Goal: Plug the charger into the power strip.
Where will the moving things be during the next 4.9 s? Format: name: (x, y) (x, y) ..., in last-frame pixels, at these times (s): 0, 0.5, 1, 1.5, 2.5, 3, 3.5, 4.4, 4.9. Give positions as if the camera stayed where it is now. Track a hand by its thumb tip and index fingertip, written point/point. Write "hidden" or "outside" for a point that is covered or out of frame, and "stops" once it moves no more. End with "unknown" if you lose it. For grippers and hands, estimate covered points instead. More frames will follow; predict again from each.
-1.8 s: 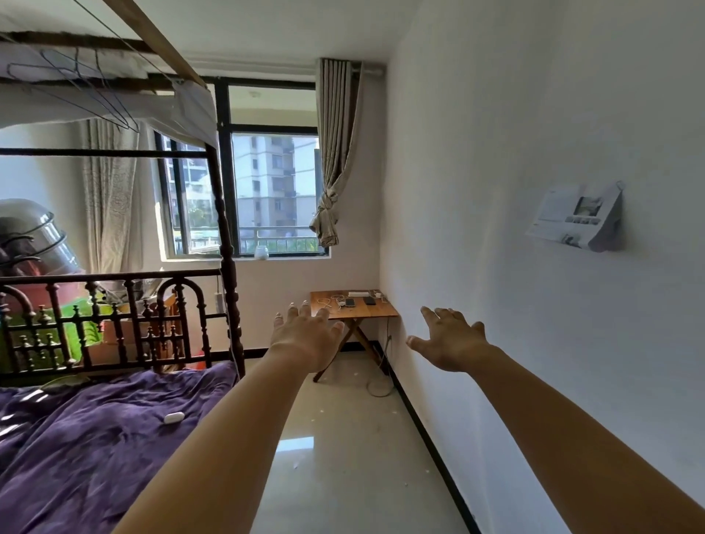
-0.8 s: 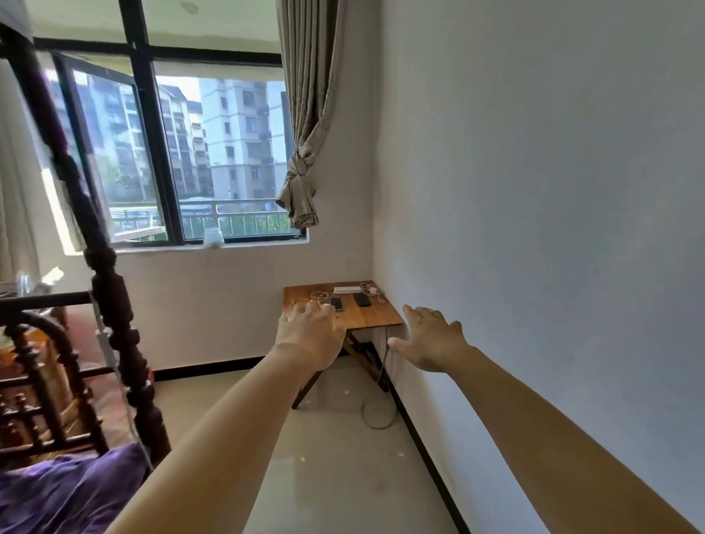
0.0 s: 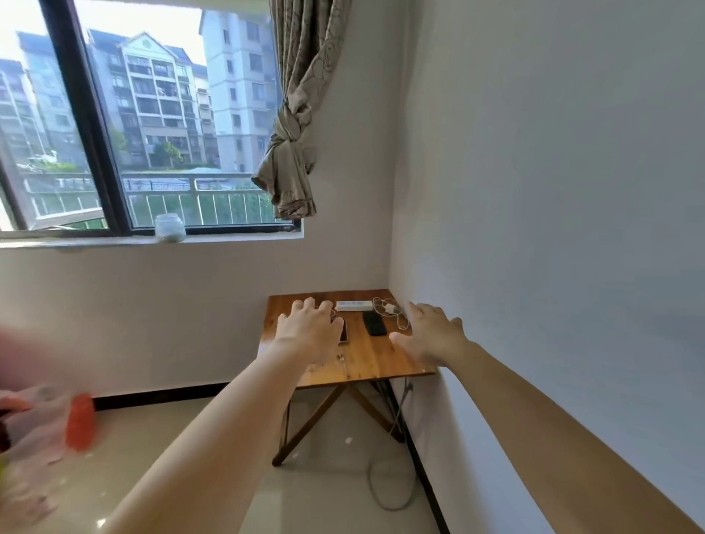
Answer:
white rounded charger: (390, 308) (390, 308) (390, 308) (390, 308) (383, 306) (368, 295) (362, 292) stops
white charging cable: (402, 322) (402, 322) (402, 322) (402, 322) (398, 325) (377, 311) stops
left hand: (337, 317)/(328, 303) (337, 271)/(333, 264) (349, 281)/(346, 279) (350, 298)/(348, 296) (373, 299)/(372, 301) (354, 308)/(353, 304) stops
right hand: (392, 331)/(405, 299) (370, 284)/(380, 267) (372, 291)/(380, 282) (375, 301)/(381, 298) (380, 306)/(383, 306) (366, 295)/(369, 296) (363, 295)/(363, 294) (356, 296)/(357, 299) (357, 294)/(361, 295)

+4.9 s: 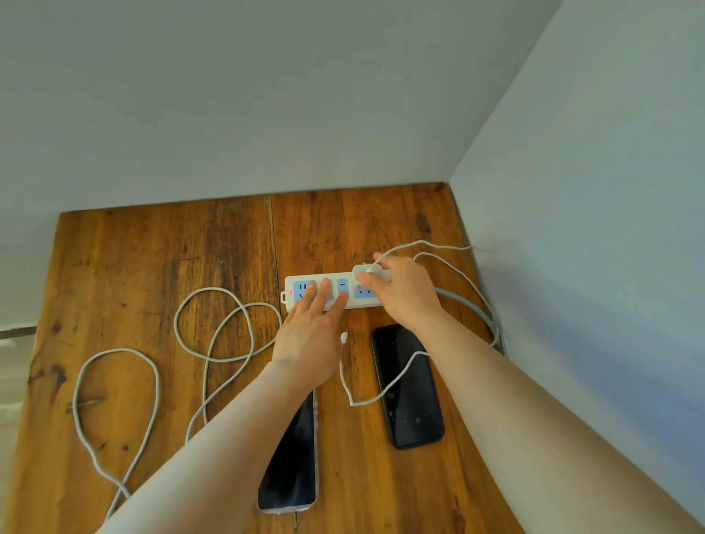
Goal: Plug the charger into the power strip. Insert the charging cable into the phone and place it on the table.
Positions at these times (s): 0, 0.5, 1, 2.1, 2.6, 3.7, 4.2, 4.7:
white rounded charger: (368, 274) (374, 290) stops
white charging cable: (416, 355) (360, 401) (456, 428) (570, 520) outside outside outside outside
phone in black case: (407, 386) (407, 386) (407, 386) (384, 468) (369, 493) (376, 513) (388, 521) (403, 509)
left hand: (339, 328)/(344, 283) (325, 393)/(329, 349) (395, 415)/(376, 365) (389, 484)/(374, 467) (377, 523)/(359, 495) outside/(349, 490) outside/(363, 500) (395, 533)/(374, 483)
right hand: (359, 269)/(374, 251) (339, 339)/(345, 352) (470, 366)/(465, 384) (493, 529)/outside outside outside outside outside

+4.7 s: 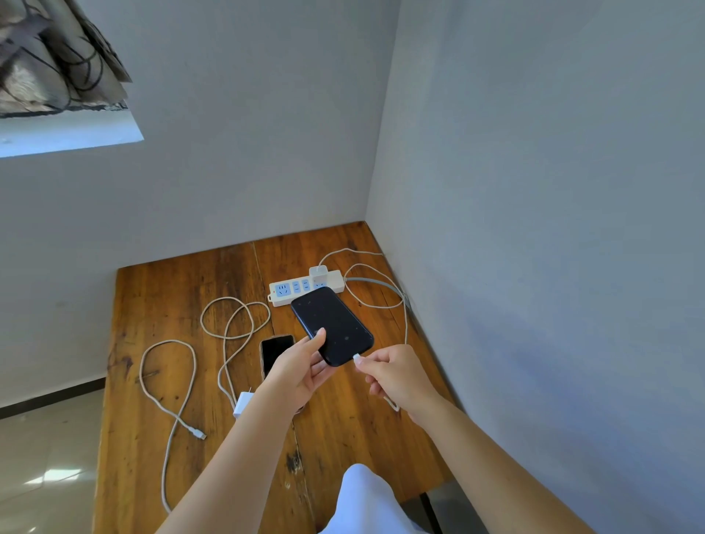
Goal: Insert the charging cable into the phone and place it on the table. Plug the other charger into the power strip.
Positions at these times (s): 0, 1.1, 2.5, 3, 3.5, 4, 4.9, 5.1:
white charging cable: (394, 406) (401, 415) (400, 364) stops
phone in black case: (332, 326) (340, 323) (353, 351) stops
white square charger: (243, 404) (243, 404) (243, 404) (243, 404) (243, 404) (247, 401) (283, 274) (285, 273)
long white charging cable: (225, 339) (225, 339) (225, 339) (225, 339) (225, 339) (225, 339) (227, 325) (227, 328)
left hand: (328, 332)/(323, 334) (328, 333)/(330, 332) (345, 362)/(337, 363) (340, 361)/(334, 363) (278, 378)/(277, 367) (210, 421)/(222, 383) (259, 309)/(265, 295) (266, 317)/(272, 287)
right hand: (356, 355)/(357, 371) (363, 366)/(362, 379) (377, 394)/(376, 397) (375, 402)/(372, 400) (329, 384)/(328, 378) (246, 421)/(233, 395) (288, 277)/(278, 265) (289, 274)/(280, 262)

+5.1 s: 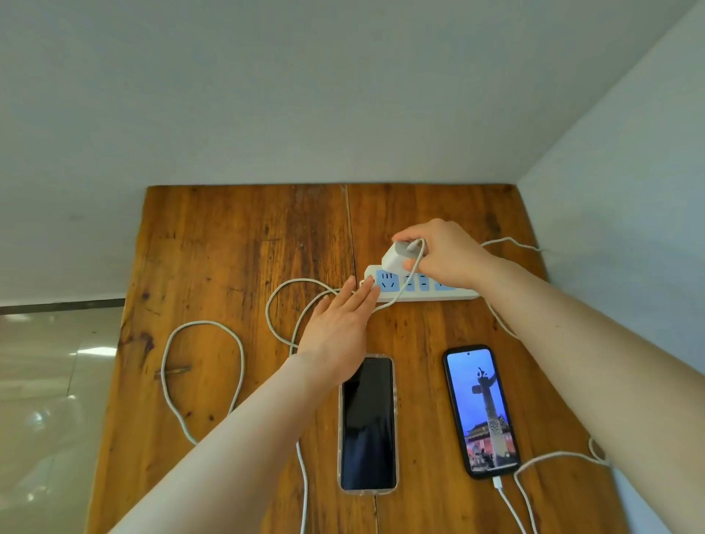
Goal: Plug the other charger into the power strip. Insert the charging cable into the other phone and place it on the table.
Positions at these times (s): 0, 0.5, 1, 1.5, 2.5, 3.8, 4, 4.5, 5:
white square charger: (399, 258) (396, 257) (390, 269) (387, 271) (394, 271) stops
long white charging cable: (297, 328) (296, 329) (296, 334) (296, 334) (291, 441) outside outside outside outside
phone in clear case: (368, 424) (368, 424) (368, 424) (368, 424) (368, 424) (372, 418) (382, 423) (408, 471) (363, 437)
left hand: (359, 324)/(376, 277) (357, 327)/(376, 277) (351, 331)/(375, 278) (354, 334)/(375, 280) (186, 519)/(189, 479) (396, 455)/(329, 395) (388, 453)/(356, 424) (406, 498)/(371, 455) (368, 474)/(329, 420)
right hand: (408, 261)/(394, 236) (408, 260)/(389, 239) (404, 279)/(379, 241) (394, 284)/(374, 244) (229, 493)/(234, 468) (449, 506)/(444, 491) (474, 516)/(463, 498) outside outside

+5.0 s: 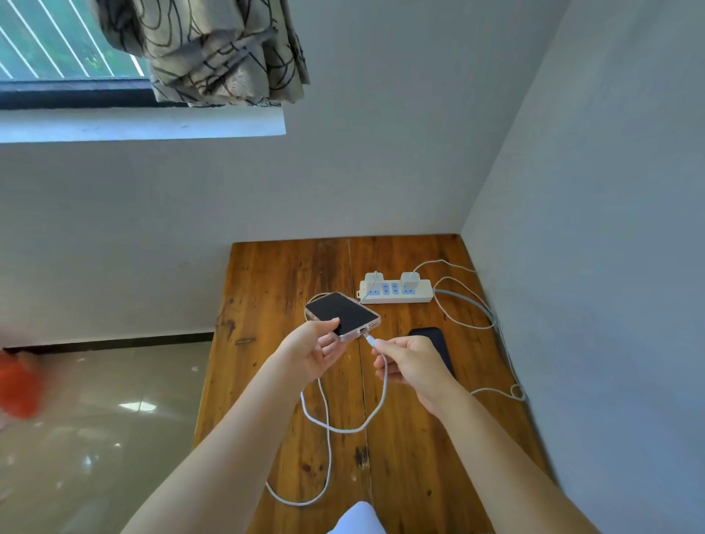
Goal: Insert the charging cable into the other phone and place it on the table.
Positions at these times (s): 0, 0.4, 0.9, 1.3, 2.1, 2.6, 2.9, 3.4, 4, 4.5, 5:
long white charging cable: (333, 429) (330, 430) (329, 428) (328, 430) (327, 442) (328, 440) (327, 438) (331, 455) (330, 467) (330, 461) (330, 459)
phone in clear case: (343, 315) (345, 320) (345, 320) (345, 324) (353, 328) (352, 327) (352, 326) (365, 350) (364, 370) (362, 367) (360, 366)
left hand: (344, 326)/(331, 324) (346, 330)/(337, 327) (348, 334)/(340, 334) (350, 338)/(339, 336) (350, 344)/(348, 338) (350, 342)/(348, 337) (349, 340)/(346, 336) (358, 367)/(363, 361) (356, 387)/(360, 381) (356, 386)/(359, 377) (344, 376)/(344, 379)
right hand: (374, 340)/(368, 356) (372, 342)/(367, 357) (371, 345)/(369, 353) (372, 351)/(368, 359) (386, 364)/(383, 354) (375, 365)/(368, 371) (371, 370)/(367, 369) (378, 401)/(377, 396) (374, 420)/(375, 413) (370, 416)/(372, 409) (364, 413)/(363, 409)

